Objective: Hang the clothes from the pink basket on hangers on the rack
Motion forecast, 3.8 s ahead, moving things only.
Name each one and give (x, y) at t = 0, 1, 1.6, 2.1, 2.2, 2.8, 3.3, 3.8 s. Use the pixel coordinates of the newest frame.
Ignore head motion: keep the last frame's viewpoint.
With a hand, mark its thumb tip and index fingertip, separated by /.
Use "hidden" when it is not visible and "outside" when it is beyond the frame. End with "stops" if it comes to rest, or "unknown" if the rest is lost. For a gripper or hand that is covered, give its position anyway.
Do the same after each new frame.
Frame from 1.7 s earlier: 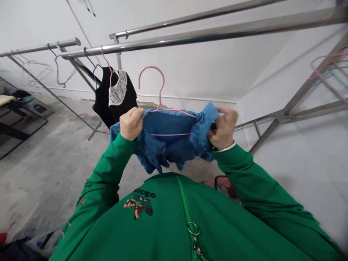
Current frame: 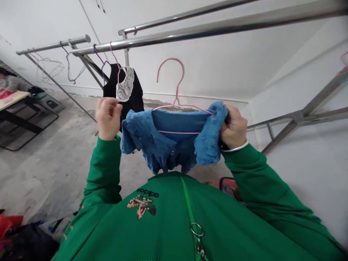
blue blouse: (171, 141) (164, 143) (162, 143) (167, 148) (168, 149) (193, 142) (168, 121) (142, 113)
pink hanger: (177, 104) (155, 104) (159, 101) (163, 106) (165, 107) (178, 82) (147, 64) (131, 64)
left hand: (122, 104)/(121, 102) (144, 108)/(144, 110) (147, 107)/(147, 110) (148, 110)/(151, 111) (149, 110)/(152, 112) (142, 112)/(141, 104) (139, 133)/(141, 131) (142, 141)/(144, 142)
right hand: (216, 117)/(216, 104) (214, 107)/(210, 114) (195, 117)/(199, 122) (199, 127)/(198, 123) (201, 134)/(198, 136) (227, 120)/(220, 112) (166, 95)/(166, 97) (140, 96)/(142, 100)

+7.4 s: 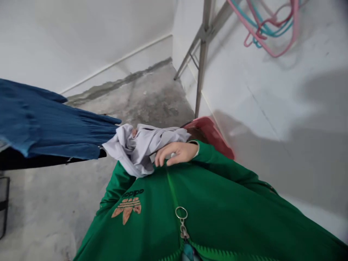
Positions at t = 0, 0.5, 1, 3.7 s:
light grey shirt: (142, 145) (90, 158) (86, 156) (108, 160)
right hand: (168, 167)/(163, 168) (115, 156)/(118, 154) (79, 131)/(98, 131) (68, 137)/(61, 140)

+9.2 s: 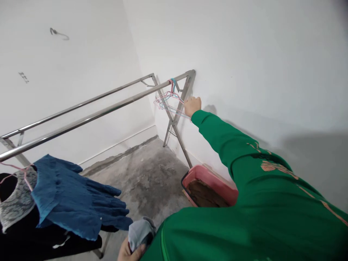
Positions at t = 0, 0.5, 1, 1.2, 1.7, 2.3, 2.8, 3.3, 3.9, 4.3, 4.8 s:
light grey shirt: hidden hidden (150, 222) (139, 228) (111, 208) (117, 193) (138, 198) (138, 190) (143, 184) (147, 185) (147, 192)
pink hanger: (172, 94) (173, 94) (174, 94) (167, 112) (171, 165) (136, 198) (147, 176) (150, 168) (150, 164) (150, 165) (152, 169)
right hand: (186, 107)/(185, 106) (189, 105)/(187, 101) (181, 106)/(180, 106) (177, 126)/(179, 126) (173, 166)/(172, 168) (137, 199)/(137, 198) (147, 179)/(149, 177) (150, 169)/(153, 169) (145, 167)/(149, 167) (144, 170)/(148, 170) (147, 176)/(151, 173)

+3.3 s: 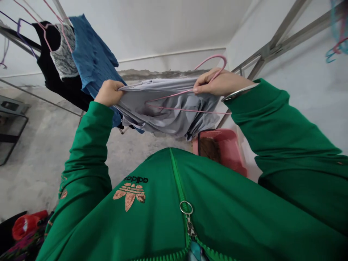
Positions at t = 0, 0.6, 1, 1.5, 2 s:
light grey shirt: (166, 107) (175, 104) (180, 107) (176, 113) (171, 119)
pink hanger: (195, 91) (201, 83) (200, 83) (202, 90) (197, 66)
left hand: (123, 92)/(127, 94) (147, 117)/(144, 118) (154, 104)/(147, 97) (153, 105)/(150, 90) (160, 94)/(159, 97)
right hand: (192, 92)/(195, 95) (191, 84)/(194, 88) (190, 87)/(193, 91) (190, 96)/(195, 96) (236, 65)/(237, 56)

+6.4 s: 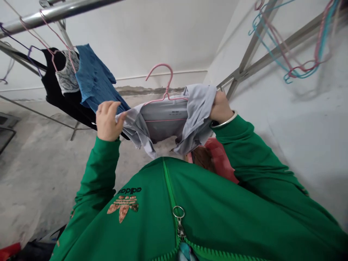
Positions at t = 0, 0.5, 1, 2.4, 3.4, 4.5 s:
light grey shirt: (170, 122) (165, 124) (157, 118) (155, 129) (169, 132) (176, 118)
pink hanger: (166, 96) (161, 96) (145, 96) (148, 107) (171, 111) (182, 83)
left hand: (125, 113)/(122, 109) (141, 108)/(137, 114) (128, 108)/(126, 113) (126, 112)/(124, 117) (136, 122)/(139, 115) (185, 128)/(180, 131)

